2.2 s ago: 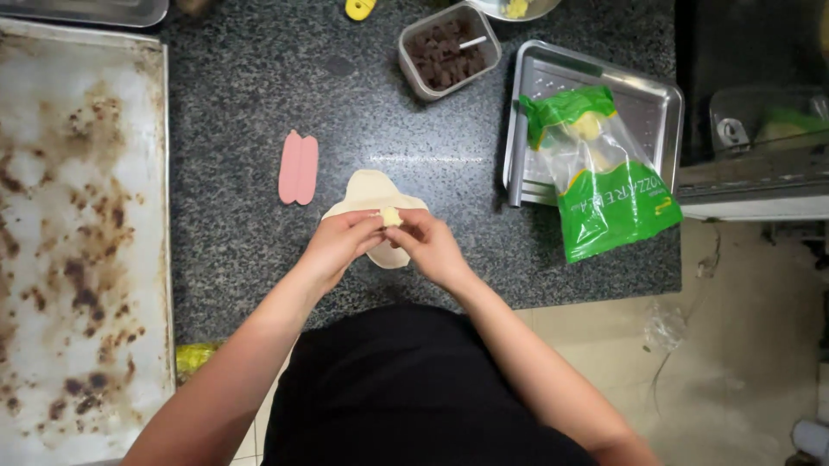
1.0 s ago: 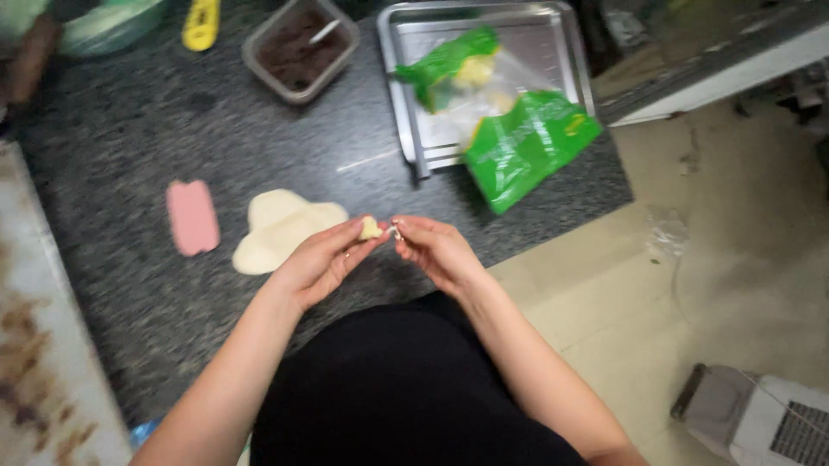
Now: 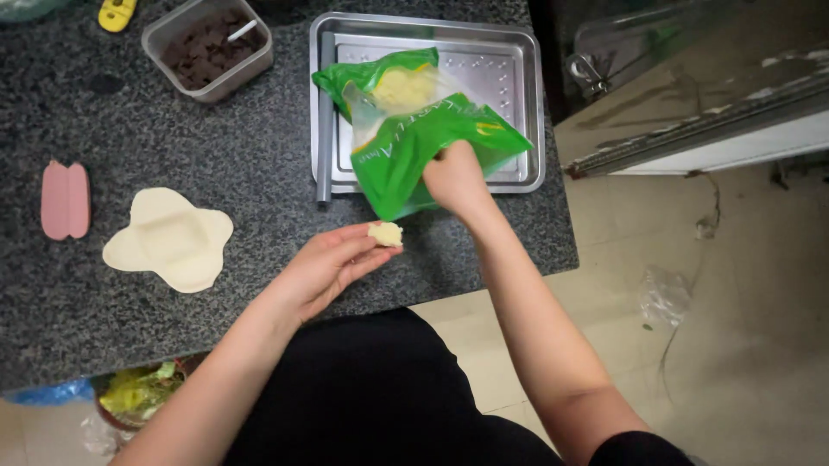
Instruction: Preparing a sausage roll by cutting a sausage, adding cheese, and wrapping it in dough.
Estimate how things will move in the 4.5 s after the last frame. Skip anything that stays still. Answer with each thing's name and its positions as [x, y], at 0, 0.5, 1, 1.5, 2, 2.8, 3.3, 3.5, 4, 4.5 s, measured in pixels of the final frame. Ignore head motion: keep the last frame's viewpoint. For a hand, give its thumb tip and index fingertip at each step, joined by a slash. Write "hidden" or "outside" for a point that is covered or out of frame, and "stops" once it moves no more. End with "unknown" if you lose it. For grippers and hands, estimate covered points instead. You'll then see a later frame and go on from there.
small lump of mozzarella cheese: [386, 234] [437, 187] [431, 174] [430, 177] [420, 196] [186, 225] [158, 216] [155, 217] [184, 221] [180, 220]
green mozzarella bag: [414, 129] [416, 124] [424, 115] [423, 115] [416, 122] stops
left hand: [372, 241]/[385, 227] [440, 193]/[438, 180] [443, 181]/[431, 160] [444, 185]/[434, 170] [415, 199]/[423, 183] [190, 234]/[191, 220] [174, 225]/[161, 210] [165, 221]/[173, 211] [194, 237]/[195, 215] [175, 247]/[162, 205]
right hand: [415, 161]/[414, 154] [456, 146]/[444, 165] [451, 176]/[444, 166] [441, 176]/[448, 174] [452, 166]/[460, 172] [216, 227]/[215, 215] [196, 216]/[193, 212] [188, 215]/[190, 213] [202, 217]/[211, 212] [274, 195]/[278, 192]

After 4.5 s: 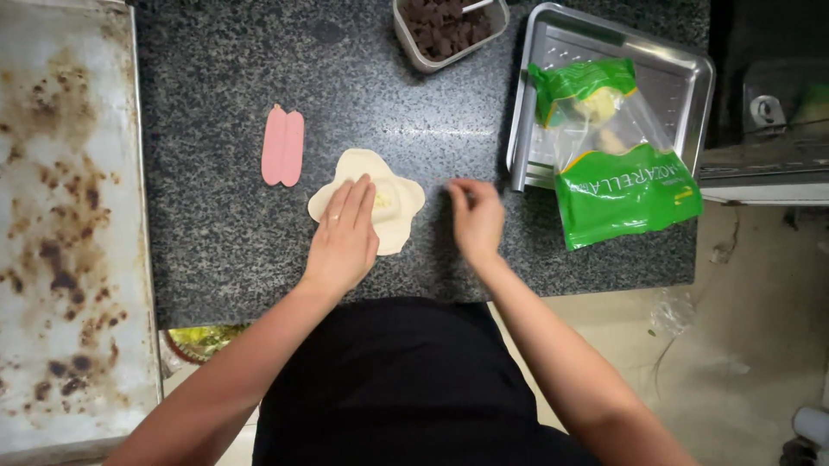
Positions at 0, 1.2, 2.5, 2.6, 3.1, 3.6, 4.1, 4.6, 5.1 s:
flat pale dough piece: [377, 190] [377, 190] [377, 190] [377, 190] [377, 190] [377, 190] [377, 190] [377, 190] [383, 207]
split pink sausage: [282, 146] [282, 146] [291, 127] [286, 133] [394, 207] [381, 196] [379, 196] [377, 197] [352, 223]
left hand: [369, 225]/[372, 184] [383, 216]/[377, 217] [282, 165]/[278, 131] [282, 158]/[278, 137] [369, 219]/[352, 192] [366, 199]/[354, 185] [378, 212]/[378, 198] [368, 199]/[375, 192] [364, 158]/[358, 153]
right hand: [451, 188]/[452, 185] [402, 202]/[396, 192] [438, 181]/[429, 173] [435, 181]/[427, 172] [407, 206]/[412, 195] [390, 191]/[407, 187] [390, 206]/[389, 185] [387, 208]/[392, 190] [377, 153]/[382, 147]

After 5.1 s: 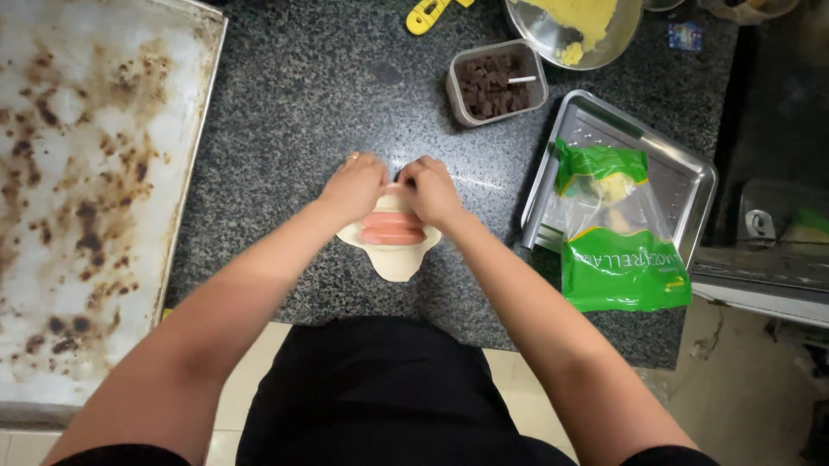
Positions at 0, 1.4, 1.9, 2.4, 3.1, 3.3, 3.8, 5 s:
flat pale dough piece: [394, 241] [395, 253] [398, 260] [405, 265] [403, 261] [401, 263] [397, 244] [417, 250]
left hand: [384, 192]/[379, 186] [368, 269]/[361, 267] [359, 262]/[362, 253] [365, 278]/[371, 263] [350, 270]/[356, 267] [358, 281]/[359, 275] [362, 210]/[357, 203] [411, 261]/[412, 217]
right hand: [397, 190]/[403, 185] [411, 266]/[414, 267] [408, 270]/[409, 255] [413, 264]/[413, 260] [402, 283]/[400, 278] [412, 284]/[410, 280] [404, 214]/[406, 207] [419, 263]/[433, 238]

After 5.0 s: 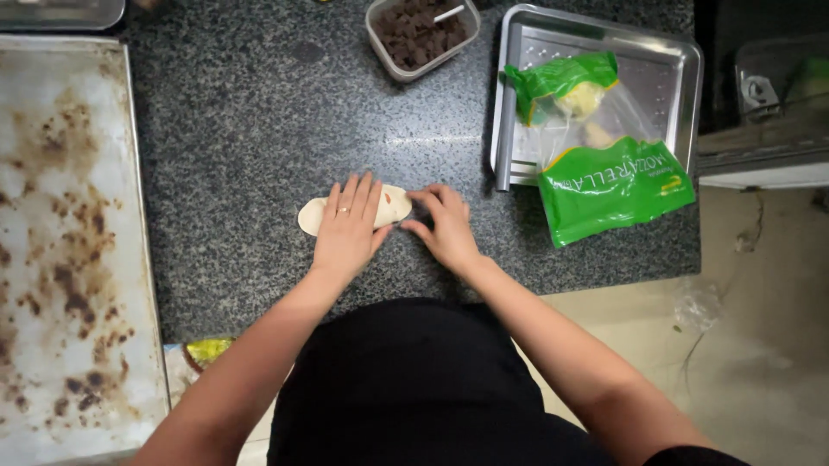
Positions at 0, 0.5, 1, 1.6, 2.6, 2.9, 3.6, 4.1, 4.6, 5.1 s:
flat pale dough piece: [363, 208] [362, 212] [361, 212] [366, 218] [366, 216] [367, 215] [367, 214] [368, 214] [367, 211] [381, 201]
left hand: [393, 225]/[378, 180] [390, 224]/[378, 185] [388, 223]/[384, 189] [396, 197]/[392, 188] [407, 177]/[405, 171] [408, 174]/[402, 168] [405, 176]/[401, 171] [403, 173]/[402, 168] [401, 175]/[398, 170] [378, 234]/[399, 206]
right hand: [399, 224]/[408, 195] [393, 222]/[405, 193] [396, 210]/[406, 189] [407, 206]/[413, 207] [417, 197]/[417, 201] [422, 195]/[421, 199] [416, 192]/[416, 197] [422, 196]/[420, 199] [410, 198]/[413, 200] [380, 253]/[381, 225]

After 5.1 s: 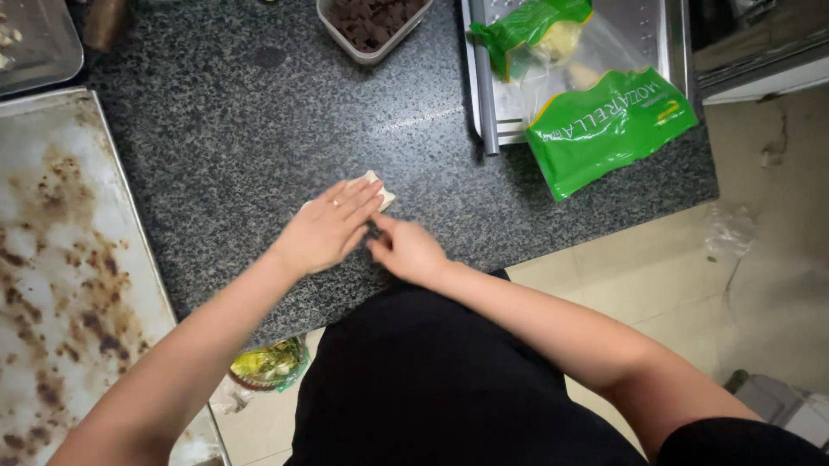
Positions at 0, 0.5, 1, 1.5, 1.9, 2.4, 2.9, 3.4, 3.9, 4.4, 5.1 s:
flat pale dough piece: [363, 194] [345, 202] [345, 209] [324, 215] [332, 214] [349, 214] [348, 217] [352, 211] [350, 213] [348, 209] [355, 205]
left hand: [365, 228]/[382, 197] [364, 229]/[380, 193] [351, 236]/[311, 181] [341, 259]/[334, 246] [348, 257]/[330, 240] [345, 254]/[331, 242] [352, 253]/[338, 246] [321, 234]/[313, 238] [300, 243]/[303, 242] [325, 235]/[325, 240] [366, 248]/[350, 219]
right hand: [371, 247]/[370, 219] [391, 216]/[385, 171] [366, 236]/[331, 188] [327, 216]/[305, 197] [325, 192]/[311, 203] [307, 202]/[314, 199] [307, 210]/[311, 204] [311, 210]/[303, 211] [304, 216]/[303, 208] [308, 213]/[302, 202] [361, 182]/[344, 191]

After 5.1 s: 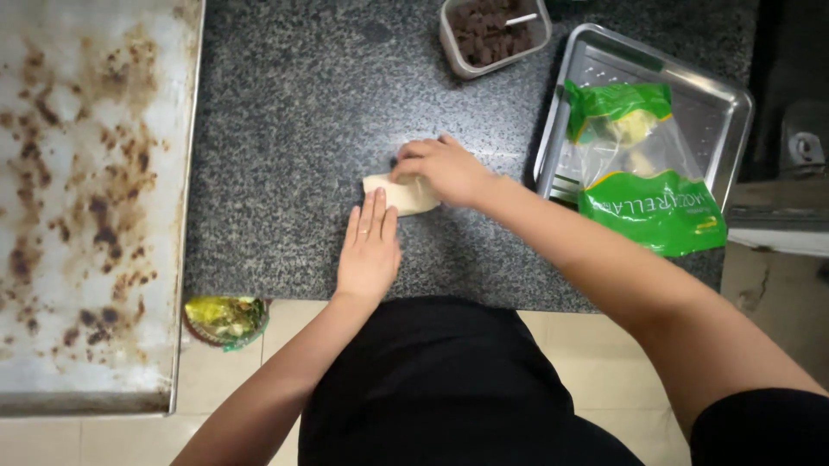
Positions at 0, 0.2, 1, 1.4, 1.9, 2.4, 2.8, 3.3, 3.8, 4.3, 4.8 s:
flat pale dough piece: [402, 195] [403, 195] [413, 229] [413, 228] [416, 194] [412, 197] [409, 193] [418, 198] [446, 224] [456, 237] [457, 233]
left hand: [396, 239]/[391, 207] [395, 248]/[402, 207] [404, 255]/[406, 218] [400, 247]/[414, 212] [383, 244]/[410, 207] [409, 222]/[400, 171] [408, 212]/[380, 172] [429, 224]/[412, 193] [450, 256]/[431, 196] [451, 272]/[443, 205] [462, 269]/[474, 205]
right hand: [415, 176]/[397, 179] [440, 167]/[421, 159] [424, 248]/[422, 213] [426, 240]/[418, 208] [446, 231]/[432, 204] [420, 224]/[407, 165] [439, 209]/[454, 170] [430, 213]/[439, 174] [480, 192]/[448, 187] [493, 215]/[474, 210] [501, 197]/[497, 199]

